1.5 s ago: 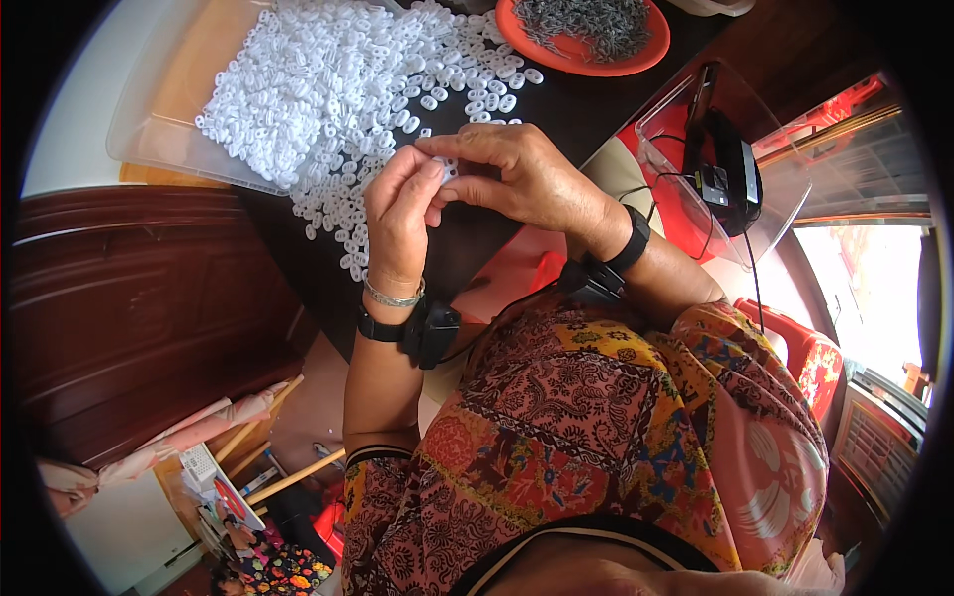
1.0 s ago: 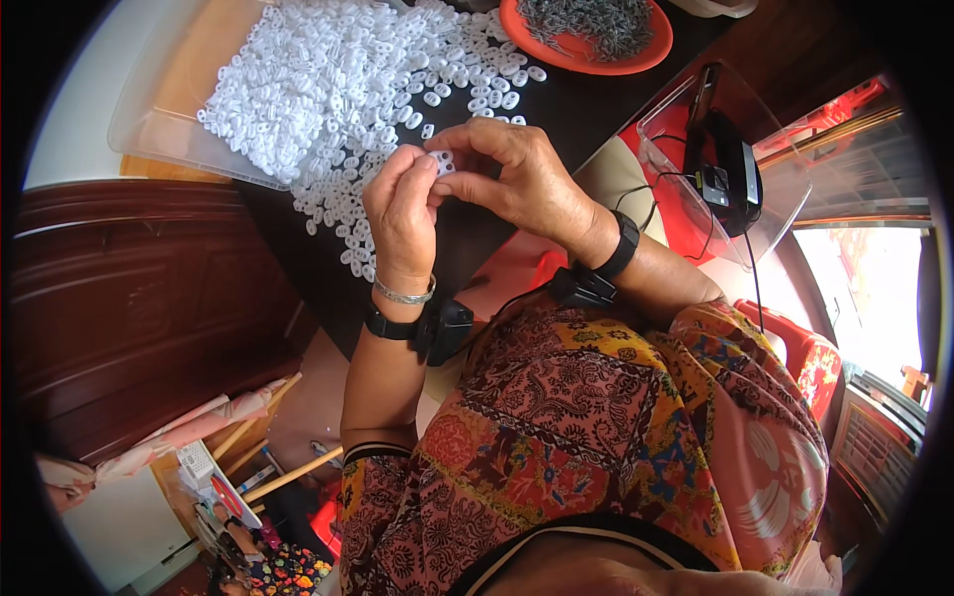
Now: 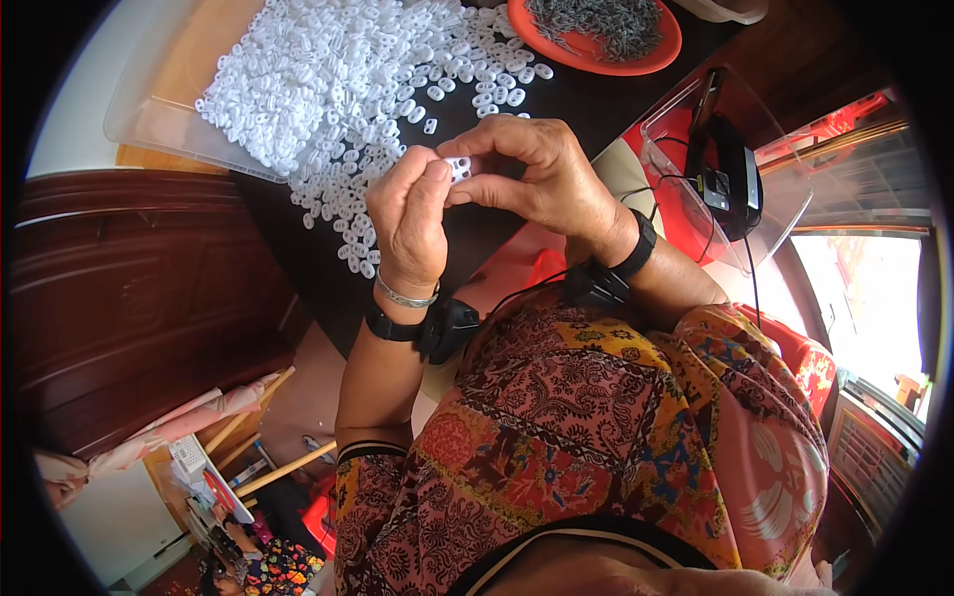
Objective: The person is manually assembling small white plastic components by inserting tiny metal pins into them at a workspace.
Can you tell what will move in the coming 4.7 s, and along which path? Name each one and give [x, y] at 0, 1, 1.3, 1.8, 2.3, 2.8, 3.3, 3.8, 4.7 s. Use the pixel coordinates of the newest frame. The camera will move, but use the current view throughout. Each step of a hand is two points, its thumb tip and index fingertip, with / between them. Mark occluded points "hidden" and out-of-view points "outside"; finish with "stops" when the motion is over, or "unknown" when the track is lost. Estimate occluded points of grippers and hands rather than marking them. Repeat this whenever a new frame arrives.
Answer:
white oval plastic piece: hidden hidden hidden hidden hidden hidden hidden [418, 123] [433, 138]
left hand: [439, 159]/[440, 194] [433, 159]/[433, 196] [437, 167]/[446, 179] [437, 164]/[454, 189] [396, 136]/[412, 159] [351, 130]/[363, 139] [360, 127]/[374, 139] [420, 129]/[431, 136] [437, 142]/[444, 151]
right hand: [455, 197]/[451, 155] [454, 195]/[442, 154] [455, 189]/[451, 158] [456, 192]/[456, 167] outside [430, 93]/[430, 91] [437, 116]/[443, 101] [428, 128]/[430, 118] [447, 136]/[449, 134]

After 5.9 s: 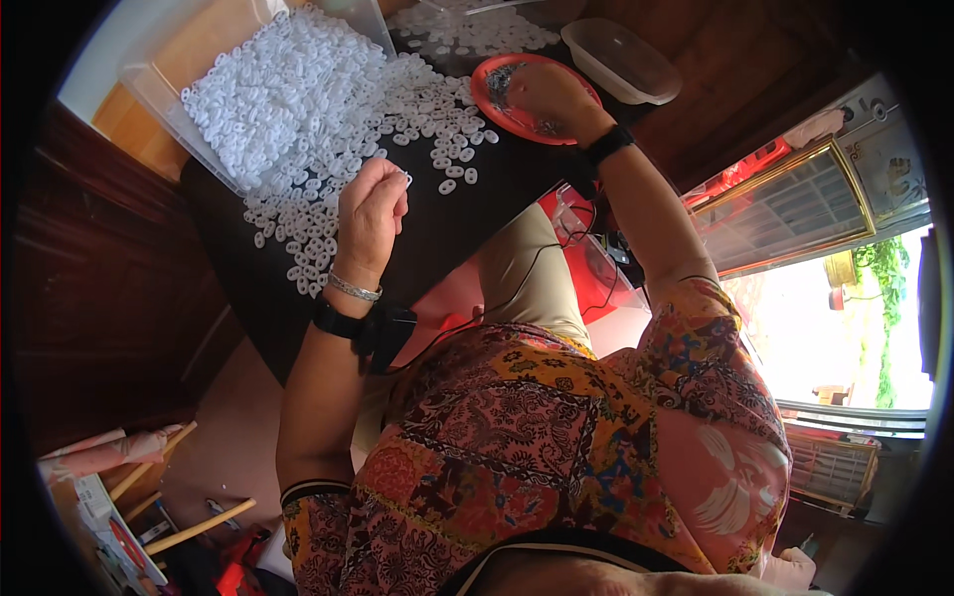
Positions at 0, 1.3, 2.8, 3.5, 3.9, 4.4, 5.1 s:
white oval plastic piece: [405, 179] [387, 169] [401, 179] [394, 175] [390, 171] [394, 180] [386, 180]
right hand: [515, 96]/[519, 97] [412, 153]/[406, 145] [419, 172]/[413, 164] [420, 158]/[416, 158] [407, 182]/[407, 178] [411, 176]/[407, 168] [441, 144]/[441, 136]

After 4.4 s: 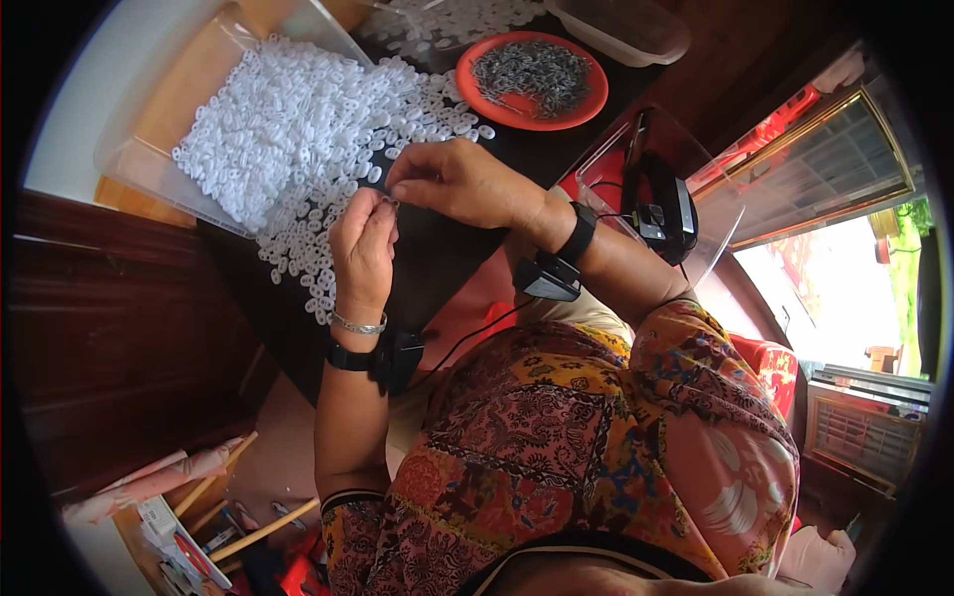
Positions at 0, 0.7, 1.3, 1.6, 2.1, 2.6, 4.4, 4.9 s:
white oval plastic piece: [388, 200] [379, 201] [382, 200] [386, 192] [361, 194] [364, 190] [386, 198] [388, 201]
left hand: [388, 200]/[396, 215] [377, 198]/[385, 215] [379, 200]/[386, 215] [383, 193]/[389, 210] [363, 194]/[370, 203] [362, 191]/[370, 205] [383, 200]/[392, 213] [385, 203]/[394, 214]
right hand: [400, 195]/[398, 185] [425, 155]/[426, 145] outside [503, 37]/[502, 30] [485, 68]/[485, 61] [434, 148]/[432, 144] [407, 173]/[401, 169] [403, 178]/[397, 170]

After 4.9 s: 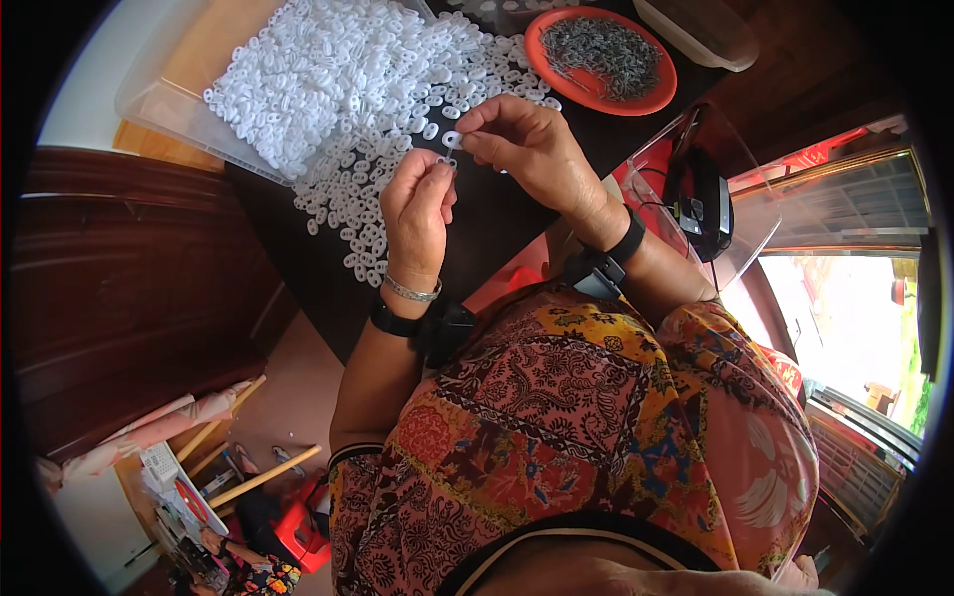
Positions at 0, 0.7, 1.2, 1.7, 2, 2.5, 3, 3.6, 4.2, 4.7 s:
white oval plastic piece: [447, 162] [422, 163] [433, 168] [429, 157] [441, 164] [450, 169] [448, 167] [454, 172] [463, 180] [466, 183]
tiny metal pin: [450, 152] hidden hidden [430, 150] [443, 156] [452, 160] hidden hidden hidden hidden
white oval plastic piece: [452, 140] [443, 161] [446, 163] [452, 139] [450, 143] [455, 147] [451, 155] [458, 164] [467, 173] [470, 176]
left hand: [444, 164]/[451, 176] [411, 161]/[426, 167] [418, 166]/[433, 174] [421, 158]/[434, 170] [436, 163]/[442, 179] [446, 169]/[448, 187] [443, 165]/[450, 183] [442, 157]/[455, 181] [446, 164]/[454, 189] [446, 169]/[456, 195]
right hand: [468, 142]/[462, 132] [461, 166]/[447, 152] [456, 167]/[448, 159] [464, 141]/[455, 134] [466, 144]/[456, 137] [470, 148]/[457, 138] [460, 178]/[451, 147] [462, 189]/[453, 158] [462, 198]/[455, 160] [463, 198]/[456, 163]

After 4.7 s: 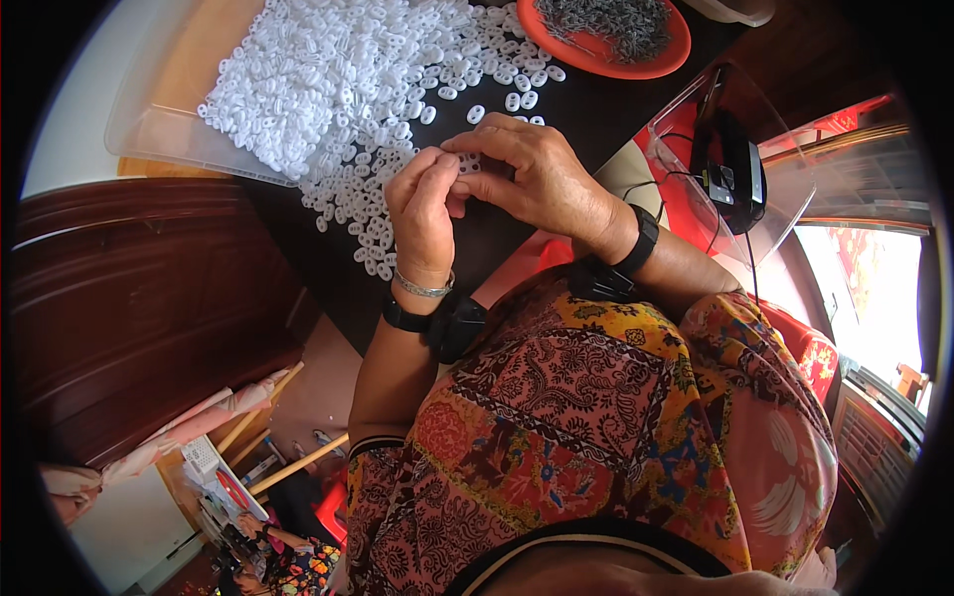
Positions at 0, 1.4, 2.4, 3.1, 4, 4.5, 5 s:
white oval plastic piece: hidden hidden hidden [430, 139] [439, 141] [447, 150] [446, 148]
left hand: [444, 155]/[457, 180] [425, 156]/[444, 175] [421, 140]/[430, 141] [421, 139]/[438, 146] [425, 139]/[448, 146] [440, 146]/[459, 154] [430, 144]/[456, 149]
right hand: [464, 184]/[453, 147] outside [471, 109]/[468, 99] [449, 149]/[435, 116] [454, 151]/[445, 129] [462, 163]/[447, 137] [469, 176]/[451, 133]

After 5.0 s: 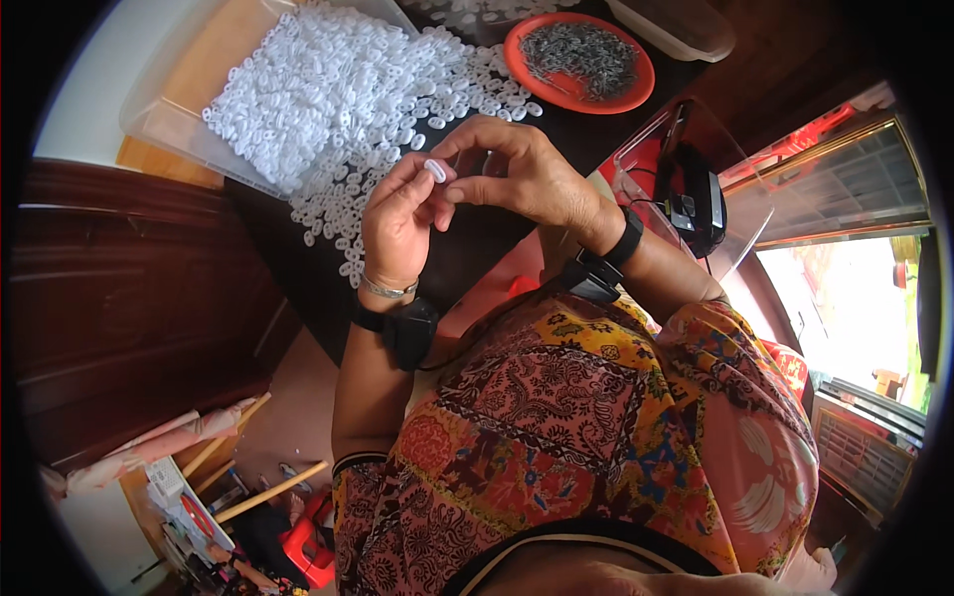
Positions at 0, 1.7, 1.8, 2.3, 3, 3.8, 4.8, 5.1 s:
white oval plastic piece: hidden hidden hidden hidden hidden [387, 151] [417, 166] [420, 166]
left hand: [421, 166]/[443, 172] [347, 164]/[358, 159] [344, 164]/[355, 159] [347, 160]/[353, 159] [372, 156]/[384, 155] [371, 158]/[387, 154] [411, 168]/[421, 186] [415, 168]/[419, 192]
right hand: [454, 196]/[440, 157] [442, 144]/[438, 139] [439, 140]/[435, 134] [410, 117]/[409, 114] [434, 95]/[429, 93] [414, 118]/[416, 109] [543, 68]/[541, 60] [557, 60]/[558, 57]

